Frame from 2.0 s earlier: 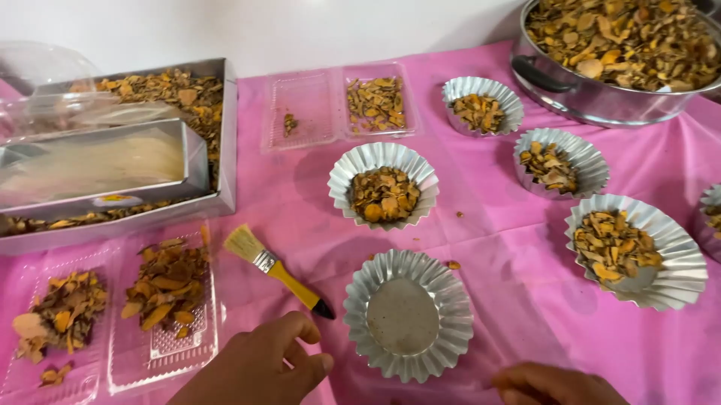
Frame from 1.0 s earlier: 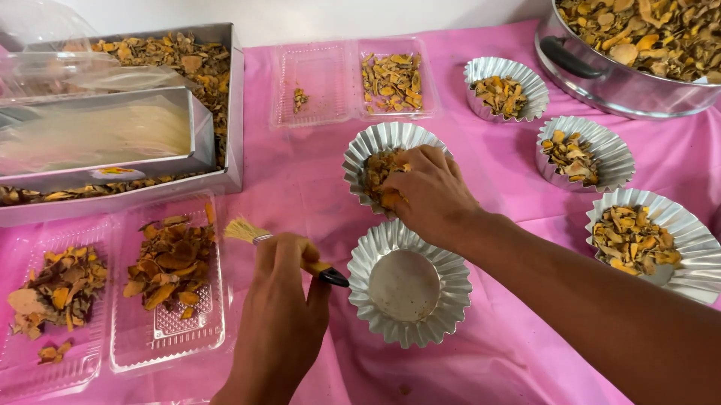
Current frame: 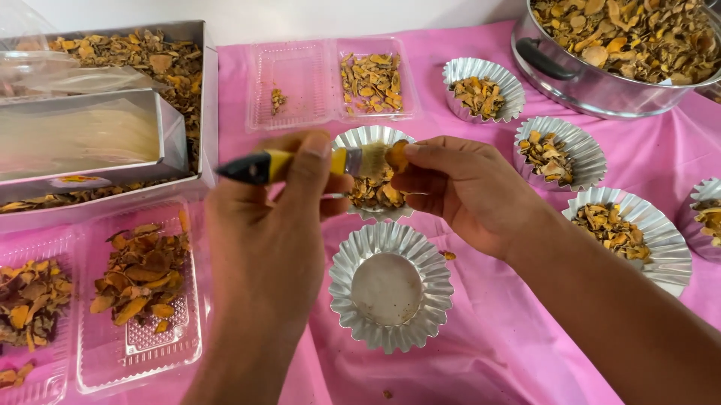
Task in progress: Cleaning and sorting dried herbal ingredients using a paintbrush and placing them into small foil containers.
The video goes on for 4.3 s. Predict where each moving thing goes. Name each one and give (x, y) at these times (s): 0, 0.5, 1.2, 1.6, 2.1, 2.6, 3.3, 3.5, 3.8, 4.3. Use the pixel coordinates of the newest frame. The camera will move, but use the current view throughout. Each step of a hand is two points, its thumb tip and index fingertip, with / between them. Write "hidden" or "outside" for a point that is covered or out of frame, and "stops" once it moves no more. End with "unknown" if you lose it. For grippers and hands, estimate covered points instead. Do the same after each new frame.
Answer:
yellow-handled paintbrush: (318, 163) (333, 194) (344, 274) (264, 293) (291, 225) (250, 282) (317, 401) (278, 360) (311, 304) (307, 354)
fluted foil tin, empty or nearly empty: (390, 286) (390, 286) (404, 290) (365, 323) (354, 168) stops
fluted foil tin of dried slices: (375, 172) (375, 172) (375, 173) (401, 184) (408, 320) (393, 331) (393, 311) (387, 304) stops
small orange dried slice: (397, 155) (406, 167) hidden hidden hidden hidden (470, 316) (476, 290) (420, 281) (397, 294)
left hand: (319, 146)/(339, 151) (346, 178)/(369, 180) (366, 286)/(343, 286) (298, 306)/(302, 302) (314, 186)/(306, 190) (217, 231)/(268, 269) (327, 327)/(318, 360) (294, 282)/(298, 349) (305, 282)/(318, 325) (305, 321)/(327, 321)
right hand: (409, 150)/(399, 155) (410, 175)/(400, 163) (427, 170)/(450, 194) (453, 196)/(454, 205) (466, 315)/(480, 340) (438, 297)/(417, 284) (469, 311)/(458, 299) (475, 282)/(466, 270) (426, 276)/(420, 273) (405, 284)/(398, 285)

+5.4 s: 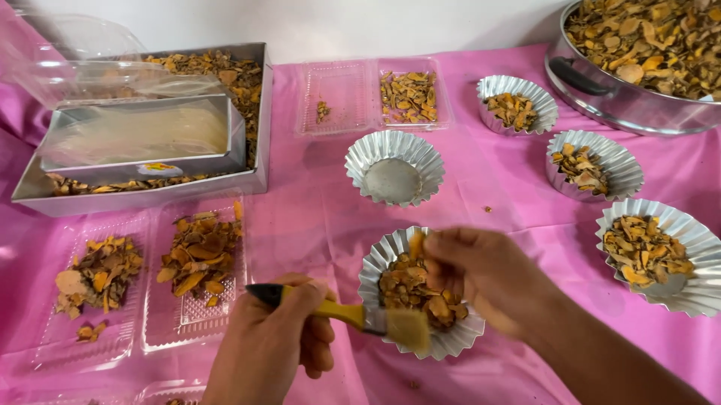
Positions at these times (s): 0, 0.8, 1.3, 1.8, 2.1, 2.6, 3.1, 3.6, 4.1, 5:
yellow-handled paintbrush: (342, 314) (334, 296) (328, 293) (342, 281) (346, 262) (347, 246) (346, 237) (354, 230) (343, 248) (352, 282)
small orange dried slice: (418, 243) (410, 171) stops
round orange dried slice: hidden hidden hidden (428, 282) (420, 268) (444, 233) (463, 227) (448, 220) (440, 259) (445, 275)
left hand: (316, 285)/(332, 314) (318, 274)/(335, 299) (314, 273)/(326, 307) (328, 264)/(346, 284) (330, 248)/(348, 267) (314, 231)/(341, 245) (297, 222)/(325, 237) (330, 210)/(351, 246) (309, 229)/(340, 249) (301, 255)/(329, 273)
right hand: (429, 246)/(418, 249) (433, 317)/(423, 309) (442, 305)/(417, 294) (431, 269)/(436, 260) (431, 260)/(423, 248) (458, 227)/(443, 221) (479, 228)/(443, 200) (471, 227)/(442, 199) (457, 262)/(427, 233) (448, 289)/(432, 252)

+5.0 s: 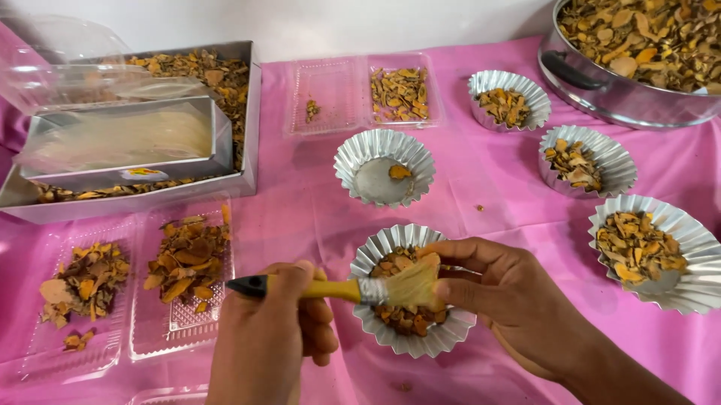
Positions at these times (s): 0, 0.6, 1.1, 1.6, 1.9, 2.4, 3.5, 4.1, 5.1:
yellow-handled paintbrush: (336, 289) (332, 295) (334, 303) (336, 291) (331, 297) (337, 295) (320, 276) (314, 264) (351, 299)
round orange dried slice: (433, 279) (432, 286) (427, 280) (427, 275) (424, 278) (427, 272) (431, 275) (422, 283) (445, 265)
left hand: (284, 262)/(312, 281) (301, 272)/(324, 290) (282, 266)/(307, 281) (283, 261)/(307, 277) (302, 269)/(327, 299) (289, 262)/(309, 276) (281, 260)/(307, 280) (268, 250)/(298, 265) (327, 265)/(348, 306)
right hand: (435, 294)/(420, 256) (433, 305)/(425, 262) (426, 307)/(421, 263) (426, 301)/(420, 261) (428, 301)/(421, 260) (431, 299)/(420, 257) (440, 263)/(436, 265) (438, 279)/(421, 257) (460, 259)/(435, 249)

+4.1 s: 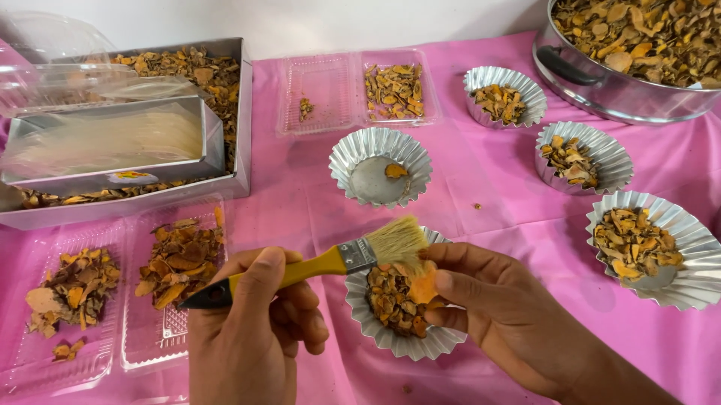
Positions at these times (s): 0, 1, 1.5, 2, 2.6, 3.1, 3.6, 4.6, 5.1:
yellow-handled paintbrush: (313, 267) (351, 302) (348, 281) (356, 288) (322, 307) (320, 289) (316, 290) (324, 268) (317, 275)
round orange dried slice: (424, 282) (446, 264) (442, 273) (448, 269) (380, 165) stops
left hand: (264, 253)/(296, 268) (326, 267)/(348, 308) (318, 258)/(351, 278) (323, 265)/(352, 296) (301, 277)/(323, 307) (293, 267)/(315, 288) (288, 269)/(313, 291) (293, 252)/(321, 265) (282, 249)/(316, 280)
right hand: (440, 279)/(422, 256) (462, 258)/(436, 248) (452, 265)/(426, 261) (462, 262)/(439, 260) (414, 212)/(420, 175) (430, 310)/(419, 277) (422, 283)/(412, 281) (425, 253)/(410, 248) (427, 269)/(416, 249)

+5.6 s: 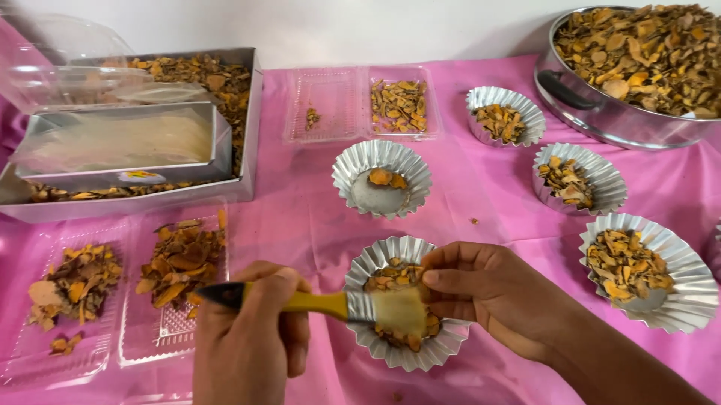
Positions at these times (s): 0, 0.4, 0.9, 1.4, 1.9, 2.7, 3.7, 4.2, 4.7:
yellow-handled paintbrush: (315, 303) (318, 276) (302, 262) (309, 266) (295, 270) (349, 343) (316, 323) (316, 295) (313, 281)
yellow-brown dried slice: (425, 287) (424, 278) (423, 270) (417, 265) (419, 277) hidden (378, 190) stops
left hand: (287, 273)/(313, 303) (287, 253)/(318, 278) (263, 239)/(286, 267) (275, 245)/(304, 276) (256, 251)/(287, 275) (326, 311)/(350, 331) (294, 298)/(313, 324) (287, 277)/(314, 295) (287, 271)/(312, 283)
right hand: (430, 279)/(425, 267) (437, 285)/(427, 269) (436, 274)/(412, 261) (432, 265)/(409, 252) (433, 277)/(411, 266) (430, 190)/(441, 133) (422, 288)/(407, 286) (430, 278)/(419, 288) (415, 283)/(405, 273)

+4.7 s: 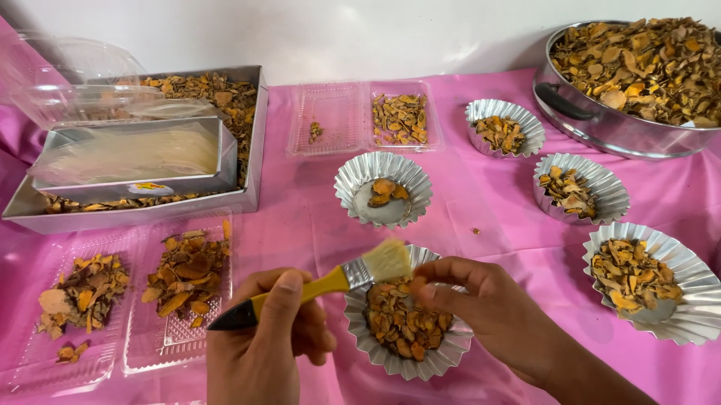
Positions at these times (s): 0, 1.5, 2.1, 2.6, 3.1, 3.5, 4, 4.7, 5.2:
yellow-handled paintbrush: (315, 287) (318, 282) (239, 252) (287, 269) (83, 132) (217, 236) (230, 266) (273, 311) (291, 314)
large tan dried slice: hidden hidden (384, 298) (390, 292) (395, 297) (399, 298) (393, 294) (396, 282) (400, 294)
left hand: (291, 276)/(314, 289) (295, 274)/(319, 297) (185, 146)/(200, 240) (248, 179)/(253, 253) (196, 138)/(253, 193) (172, 134)/(183, 220) (170, 183)/(178, 260) (340, 294)/(355, 306) (380, 297)/(396, 293)
right hand: (417, 291)/(408, 282) (402, 329)/(394, 316) (373, 318)/(391, 309) (392, 283)/(391, 285) (402, 285)/(382, 284) (404, 286)/(391, 300) (400, 279)/(378, 267) (394, 290)/(380, 263) (394, 300)/(374, 287)

